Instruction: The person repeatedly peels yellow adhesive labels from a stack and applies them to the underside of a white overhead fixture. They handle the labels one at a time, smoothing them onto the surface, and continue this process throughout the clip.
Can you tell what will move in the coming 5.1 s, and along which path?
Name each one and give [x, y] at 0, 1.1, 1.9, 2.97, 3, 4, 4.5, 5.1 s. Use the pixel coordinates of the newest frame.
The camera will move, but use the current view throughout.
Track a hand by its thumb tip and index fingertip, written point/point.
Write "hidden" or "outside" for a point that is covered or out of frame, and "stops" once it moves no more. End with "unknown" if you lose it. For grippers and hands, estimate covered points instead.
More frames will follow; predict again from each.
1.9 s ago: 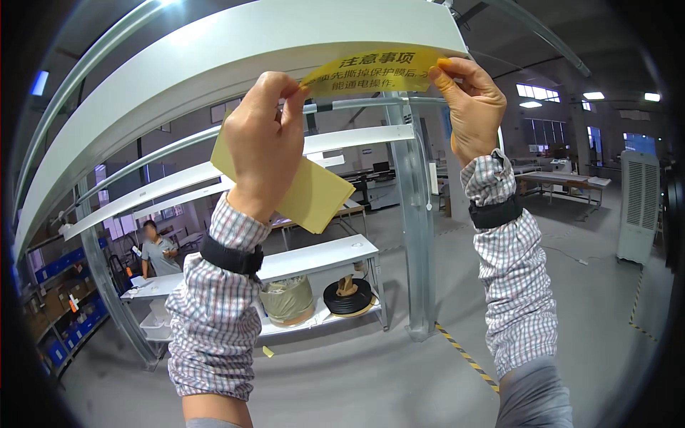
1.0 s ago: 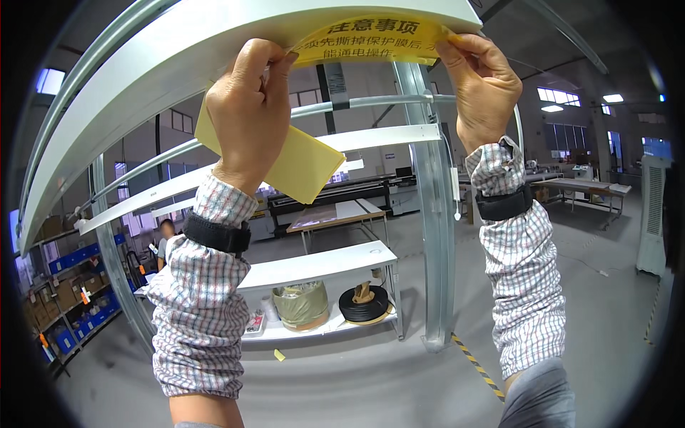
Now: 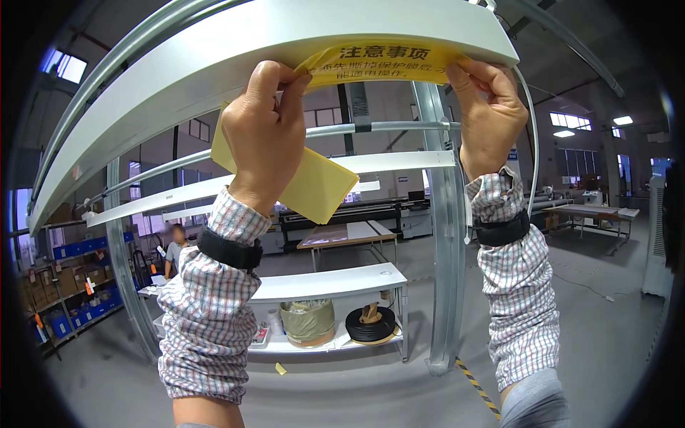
stack of yellow labels: [300, 179] [308, 172] [276, 216] [99, 387] [98, 389] [104, 371] [125, 376] [175, 426]
left hand: [302, 78]/[290, 84] [309, 73]/[298, 78] [268, 118]/[253, 125] [100, 380]/[102, 382] [94, 380]/[99, 382] [96, 364]/[111, 362] [123, 365]/[137, 372] [183, 411]/outside
right hand: [448, 67]/[456, 62] [446, 66]/[457, 67] [426, 82]/[431, 84] [118, 399]/[117, 395] [113, 402]/[111, 396] [111, 392]/[105, 379] [121, 394]/[124, 387] outside

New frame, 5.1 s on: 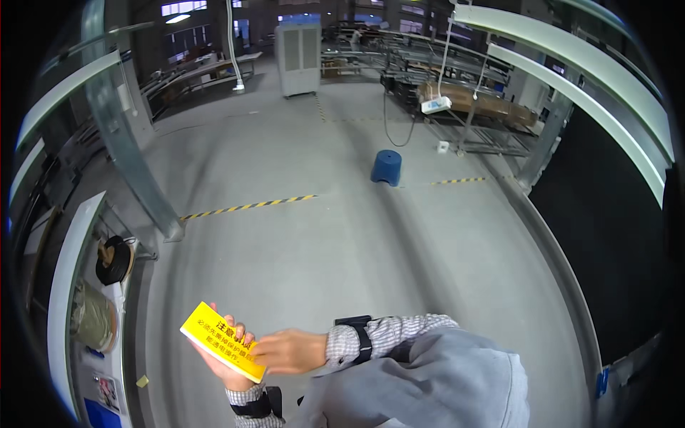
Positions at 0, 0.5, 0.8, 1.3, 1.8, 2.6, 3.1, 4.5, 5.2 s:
stack of yellow labels: [224, 342] [344, 229] [359, 202] [406, 157] [390, 91] [395, 129] [362, 174] [308, 203] [293, 255]
white power strip: [436, 105] [436, 105] [429, 103] [396, 106] [390, 79] [388, 94] [377, 139] hidden hidden
white plug with cord: [440, 98] [440, 98] [440, 101] [414, 99] [406, 86] [459, 106] [440, 92] hidden hidden
left hand: [197, 330]/[218, 307] [346, 203]/[361, 201] [373, 182]/[380, 185] [422, 148]/[423, 133] [403, 106]/[401, 102] [406, 122]/[402, 110] [383, 159]/[384, 159] [294, 198]/[295, 191] [279, 257]/[261, 252]
right hand: [274, 370]/[259, 358] [431, 170]/[430, 167] [439, 112]/[447, 108] [418, 113]/[423, 103] [407, 101]/[406, 95] [454, 110]/[456, 105] [389, 137]/[386, 154] [320, 130]/[318, 134] [300, 241]/[298, 243]

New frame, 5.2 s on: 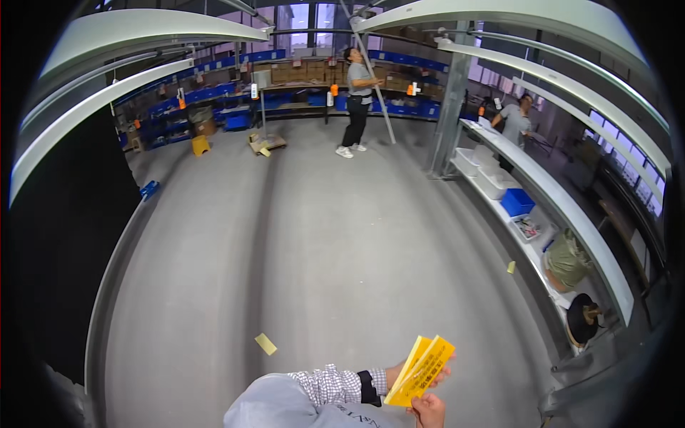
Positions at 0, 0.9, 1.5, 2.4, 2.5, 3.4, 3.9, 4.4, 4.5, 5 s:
stack of yellow labels: [415, 371] [366, 240] [344, 154] [321, 122] [327, 122] [362, 119] [376, 116] [388, 112] stops
yellow warning label: [427, 370] [368, 239] [348, 153] [350, 106] [350, 102] [373, 110] [388, 109] [399, 107] [400, 107] [404, 110]
left hand: [431, 351]/[451, 357] [357, 222]/[375, 225] [333, 139]/[352, 141] [327, 111]/[335, 115] [337, 112]/[341, 114] [375, 114]/[376, 115] [389, 112]/[389, 113] [401, 110]/[400, 111] stops
right hand: [411, 396]/[413, 393] [383, 251]/[384, 252] [362, 161]/[362, 162] [356, 110]/[354, 111] [357, 107]/[355, 108] [378, 113]/[379, 113] [392, 113]/[392, 113] [402, 111]/[403, 111] stops

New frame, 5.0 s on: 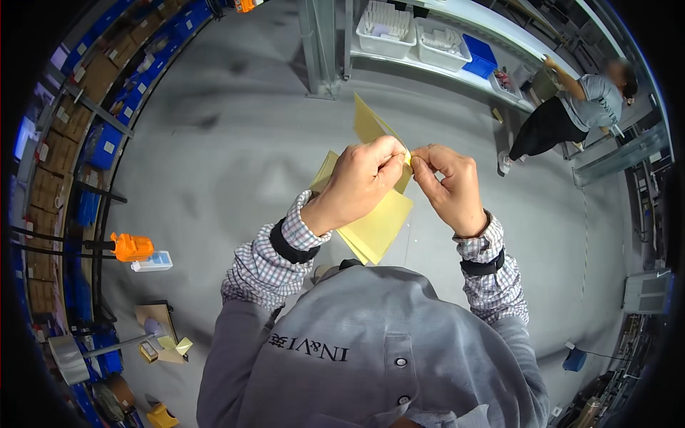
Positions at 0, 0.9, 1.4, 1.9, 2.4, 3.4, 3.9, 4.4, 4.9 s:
stack of yellow labels: [370, 218] [373, 230] [375, 220] [348, 214] [336, 209] [326, 256] [335, 258] [350, 257] [343, 261]
yellow warning label: [378, 131] [363, 147] [352, 142] [415, 157] [404, 203] [417, 209] [376, 202] [354, 183] [368, 195]
left hand: [400, 158]/[397, 162] [400, 169]/[395, 173] [401, 165]/[397, 165] [399, 162]/[401, 172] [390, 158]/[395, 169] [366, 204]/[368, 208] [372, 200]/[372, 205] [377, 203]/[378, 206] [381, 205]/[387, 208]
right hand: [416, 162]/[414, 159] [415, 173]/[412, 182] [414, 166]/[408, 174] [420, 164]/[419, 149] [402, 183]/[402, 180] [412, 186]/[417, 190] [399, 200]/[397, 195] [395, 207]/[395, 205] [395, 201]/[387, 212]

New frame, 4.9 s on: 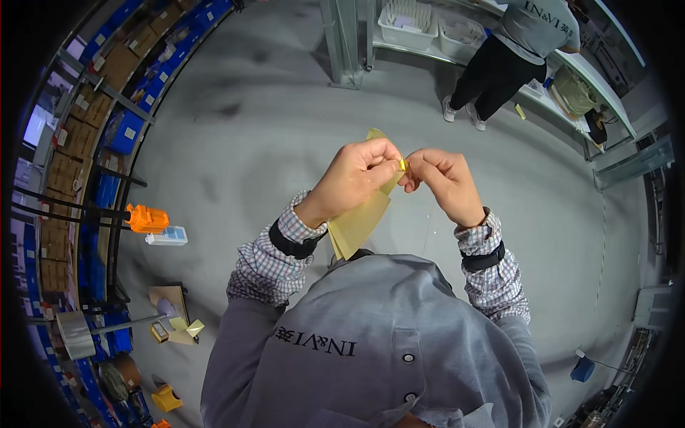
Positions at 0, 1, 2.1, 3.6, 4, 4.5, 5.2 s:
stack of yellow labels: [355, 221] [366, 213] [335, 192] [85, 83] hidden hidden hidden
yellow warning label: [384, 155] [414, 173] [587, 170] hidden hidden hidden hidden
pale yellow backing sheet: hidden [404, 161] [385, 195] hidden hidden hidden hidden
left hand: [397, 165]/[403, 168] [398, 151]/[397, 163] [354, 158]/[352, 166] unknown
right hand: [411, 162]/[403, 174] [429, 164]/[422, 170] [628, 204]/[642, 201] unknown

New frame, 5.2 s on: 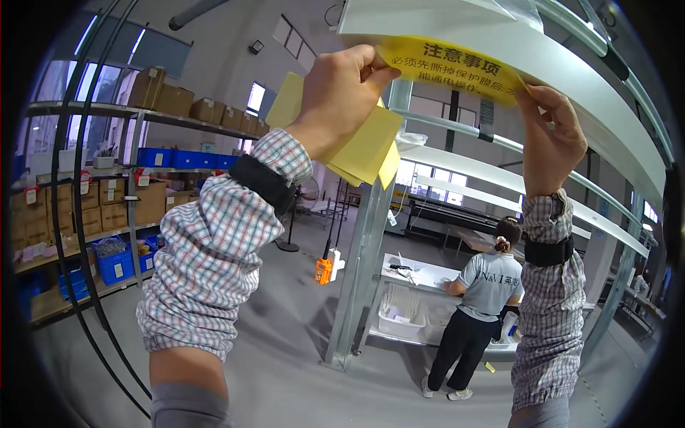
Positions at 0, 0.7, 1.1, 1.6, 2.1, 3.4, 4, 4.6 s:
stack of yellow labels: [345, 139] [358, 138] [364, 136] [368, 137] [376, 133] [386, 136] [304, 313] outside
pale yellow backing sheet: [390, 160] [402, 157] [407, 156] [409, 155] [421, 153] [428, 141] [336, 330] outside
left hand: [391, 71]/[384, 72] [402, 75]/[395, 75] [402, 76]/[393, 73] [404, 77]/[396, 74] [405, 70]/[395, 69] [405, 63]/[389, 66] [335, 257]/[341, 258] [345, 420]/outside
right hand: [520, 93]/[527, 89] [520, 96]/[526, 96] [519, 97]/[524, 97] [518, 99]/[523, 99] [520, 94]/[526, 93] [439, 83]/[456, 73] [331, 307]/[332, 288] outside

